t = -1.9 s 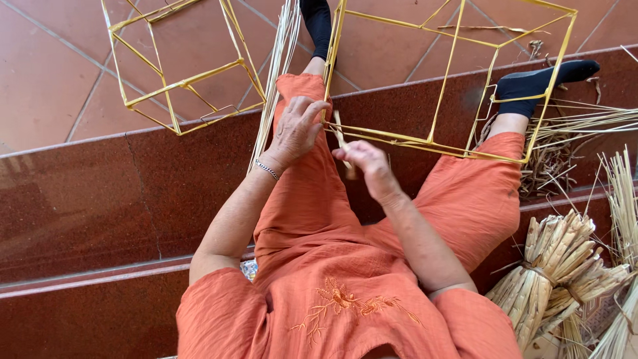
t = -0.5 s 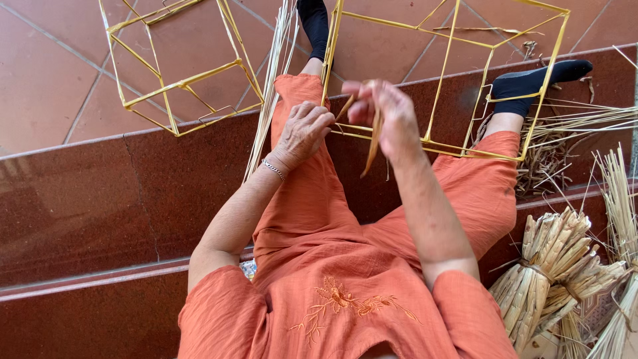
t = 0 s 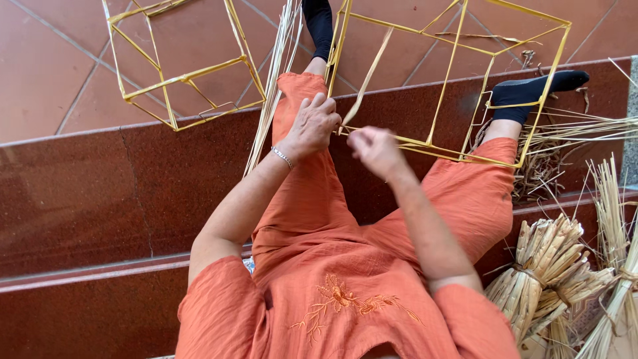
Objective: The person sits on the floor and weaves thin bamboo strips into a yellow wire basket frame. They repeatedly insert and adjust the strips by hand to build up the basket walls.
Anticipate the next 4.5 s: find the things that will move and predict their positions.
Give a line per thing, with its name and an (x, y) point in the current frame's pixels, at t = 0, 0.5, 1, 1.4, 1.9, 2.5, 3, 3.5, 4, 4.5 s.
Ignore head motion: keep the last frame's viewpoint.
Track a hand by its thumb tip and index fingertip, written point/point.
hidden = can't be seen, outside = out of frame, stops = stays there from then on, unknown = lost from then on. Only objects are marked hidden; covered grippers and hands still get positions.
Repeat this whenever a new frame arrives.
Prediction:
yellow wire basket frame: (447, 80) (458, 73) (456, 71) (457, 69) (458, 70) (454, 65) (453, 68) (448, 71) (437, 68) (428, 72)
flat tan dried fiber strip: (369, 75) (352, 146) (353, 148) (355, 146) (351, 143) (347, 140) (356, 104) (350, 89) (358, 107) (349, 125)
thin bamboo strip: hidden hidden hidden hidden (222, 128) (346, 84) (343, 77) (340, 74) (335, 73) (338, 77)
left hand: (332, 127)/(336, 125) (264, 126)/(257, 123) (258, 141)/(256, 142) (254, 141)/(252, 139) (194, 42)/(205, 49) (350, 56)/(348, 52) (343, 86)/(340, 84) (340, 107)/(338, 95) (332, 112)/(335, 110) (323, 117)/(321, 116)
right hand: (351, 134)/(351, 135) (357, 143)/(351, 149) (357, 143)/(352, 149) (359, 142)/(354, 147) (352, 148)/(353, 151) (348, 150)/(348, 150) (362, 100)/(364, 97) (350, 77)/(363, 73) (337, 128)/(339, 125) (327, 140)/(330, 137)

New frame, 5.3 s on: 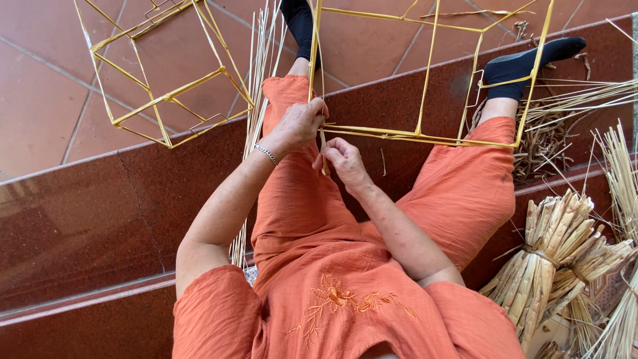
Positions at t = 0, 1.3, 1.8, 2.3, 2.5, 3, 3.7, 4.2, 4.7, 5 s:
yellow wire basket frame: (429, 62) (431, 56) (431, 60) (431, 62) (430, 64) (432, 60) (442, 51) (444, 51) (441, 52) (440, 47)
flat tan dried fiber strip: (323, 152) (332, 138) (404, 89) (334, 142) (347, 122) (340, 110) (346, 138) (349, 139) (347, 136) (350, 142)
thin bamboo strip: (322, 75) (327, 71) (347, 77) (353, 86) (329, 82) (336, 84) (314, 78) stops
left hand: (321, 116)/(323, 114) (325, 127)/(328, 108) (330, 127)/(333, 121) (326, 127)/(332, 112) (332, 128)/(327, 115) (334, 124)/(338, 121) (254, 136)/(248, 136) (249, 141)/(250, 140) (248, 140)/(246, 141) (216, 143)/(218, 145)
right hand: (322, 148)/(321, 153) (336, 149)/(339, 143) (345, 98)/(355, 85) (330, 156)/(333, 150) (347, 118)/(353, 124) (342, 130)/(344, 128) (341, 142)/(339, 137) (345, 143)/(342, 136) (345, 141)/(341, 135) (346, 142)/(347, 136)

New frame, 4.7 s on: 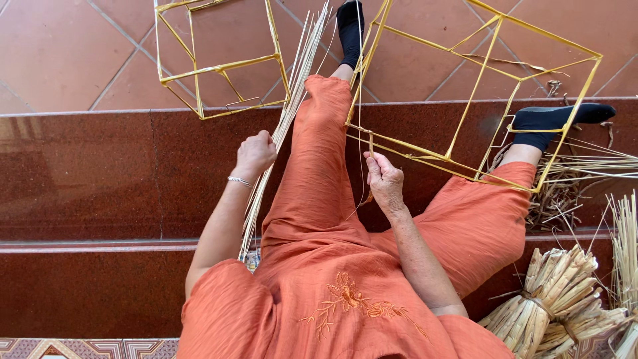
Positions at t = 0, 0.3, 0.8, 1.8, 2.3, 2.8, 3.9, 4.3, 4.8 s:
yellow wire basket frame: (471, 96) (469, 91) (460, 95) (458, 102) (458, 97) (460, 95) (460, 93) (453, 92) (452, 93)
flat tan dried fiber strip: (371, 155) (372, 161) (364, 159) (402, 143) (367, 114) (368, 116) (432, 132) (380, 135) (383, 135)
thin bamboo strip: hidden (278, 102) (386, 69) (378, 92) (373, 87) (385, 82) (390, 81) (393, 87) (378, 83)
left hand: (271, 143)/(268, 143) (263, 135)/(263, 138) (364, 73)/(359, 68) (366, 120)/(363, 115) (361, 126)/(368, 122) (362, 116)/(365, 115) (366, 130)/(368, 116) (362, 132)/(365, 131) (361, 133)/(366, 115)
right hand: (368, 159)/(365, 153) (369, 160)/(369, 155) (362, 165)/(362, 167) (417, 106)/(402, 112) (375, 140)/(369, 146) (368, 134)/(368, 129) (385, 114)/(397, 115) (377, 125)/(382, 128) (388, 133)/(390, 133)

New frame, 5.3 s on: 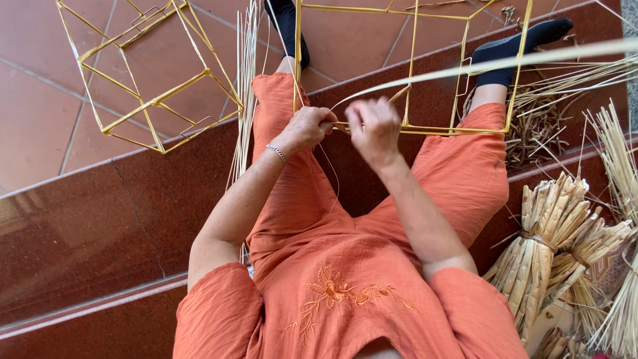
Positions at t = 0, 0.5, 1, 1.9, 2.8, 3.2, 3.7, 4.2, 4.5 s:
yellow wire basket frame: (411, 57) (416, 59) (421, 55) (426, 53) (413, 57) (412, 54) (407, 61) (409, 59) (411, 55)
flat tan dried fiber strip: (394, 98) (337, 145) (344, 151) (353, 155) (339, 134) (337, 130) (345, 109) (383, 68) (376, 73)
thin bamboo strip: (384, 86) (322, 82) (308, 77) stops
thin bamboo strip: hidden hidden hidden hidden (283, 60) (335, 63) (328, 70) (320, 61) (327, 63)
left hand: (331, 126)/(335, 124) (312, 126)/(327, 107) (244, 143)/(237, 143) (243, 143)/(242, 142) (282, 78)/(282, 75) (334, 93)/(330, 89) (331, 96)/(329, 99) (332, 97)/(337, 96) (332, 103)/(336, 99)
right hand: (349, 109)/(352, 111) (336, 138)/(337, 141) (342, 137)/(340, 138) (348, 138)/(346, 142) (340, 139)/(342, 138) (341, 138)/(343, 136) (344, 103)/(349, 104) (344, 106)/(344, 109) (335, 120)/(335, 116)

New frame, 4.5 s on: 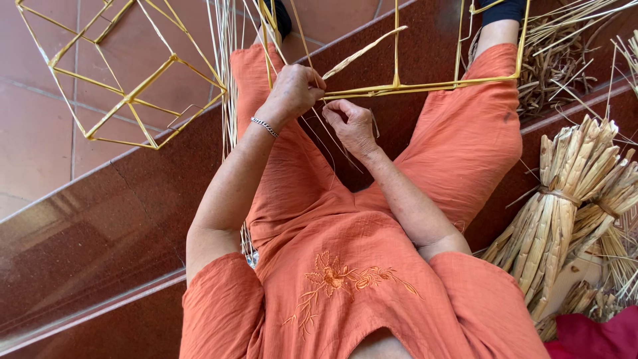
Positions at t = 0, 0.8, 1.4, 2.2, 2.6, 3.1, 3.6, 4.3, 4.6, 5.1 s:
yellow wire basket frame: (396, 25) (393, 20) (385, 19) (392, 19) (390, 18) (390, 25) (380, 36) (402, 23) (401, 27) (397, 34)
flat tan dried fiber strip: (361, 52) (328, 136) (357, 104) (335, 108) (333, 110) (342, 94) (333, 123) (347, 119) (347, 121) (346, 126)
thin bamboo strip: (307, 52) (296, 61) (302, 57) (326, 55) (314, 54) (335, 62) (297, 66) stops
left hand: (319, 93)/(323, 88) (320, 88)/(322, 81) (319, 105)/(317, 92) (324, 109)/(325, 108) (323, 106)/(324, 98) (329, 106)/(329, 102) (288, 106)/(288, 83) (248, 135)/(246, 136) (230, 141)/(230, 142) (69, 168)/(57, 162)
right hand: (324, 111)/(324, 106) (326, 117)/(326, 117) (350, 103)/(344, 89) (338, 110)/(345, 102) (349, 121)/(344, 114) (344, 83)/(345, 81) (334, 127)/(337, 125) (347, 129)/(351, 129) stops

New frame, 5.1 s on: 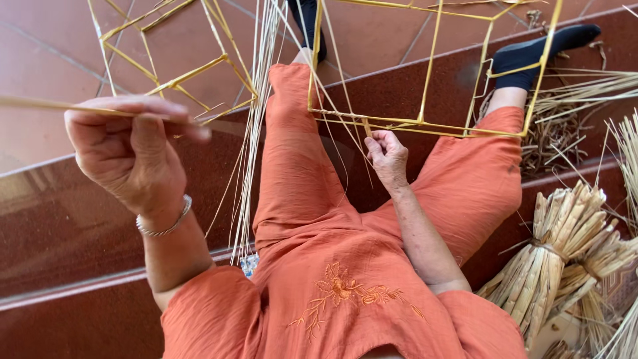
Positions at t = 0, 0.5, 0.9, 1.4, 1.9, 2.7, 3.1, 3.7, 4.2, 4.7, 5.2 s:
yellow wire basket frame: (432, 55) (426, 47) (432, 41) (427, 65) (427, 55) (430, 47) (432, 46) (423, 48) (421, 43) (426, 46) (423, 49)
flat tan dried fiber strip: (368, 132) (360, 131) (363, 118) (390, 107) (381, 56) (348, 120) (369, 108) (384, 98) (378, 101) (373, 105) (385, 109)
thin bamboo strip: (110, 112) (357, 62) (359, 63) (358, 69) (354, 71) (351, 71) (352, 69) (355, 74) (366, 75) (358, 73) (366, 77)
left hand: (143, 109)/(134, 99) (363, 58)/(357, 50) (363, 81)/(360, 83) (363, 78)/(360, 73) (361, 94)/(364, 88) (363, 97)/(364, 90) (364, 91)/(363, 89) (364, 104)/(362, 89) (362, 106)/(363, 104) (366, 105)/(367, 87) (365, 106)/(367, 108)
right hand: (368, 137)/(371, 136) (363, 134)/(366, 133) (367, 124)/(365, 122) (392, 83)/(382, 87) (372, 108)/(370, 108) (356, 116)/(362, 117) (373, 110)/(373, 110) (381, 92)/(384, 93) (386, 84)/(403, 72) (376, 108)/(378, 104) (390, 92)/(393, 91)

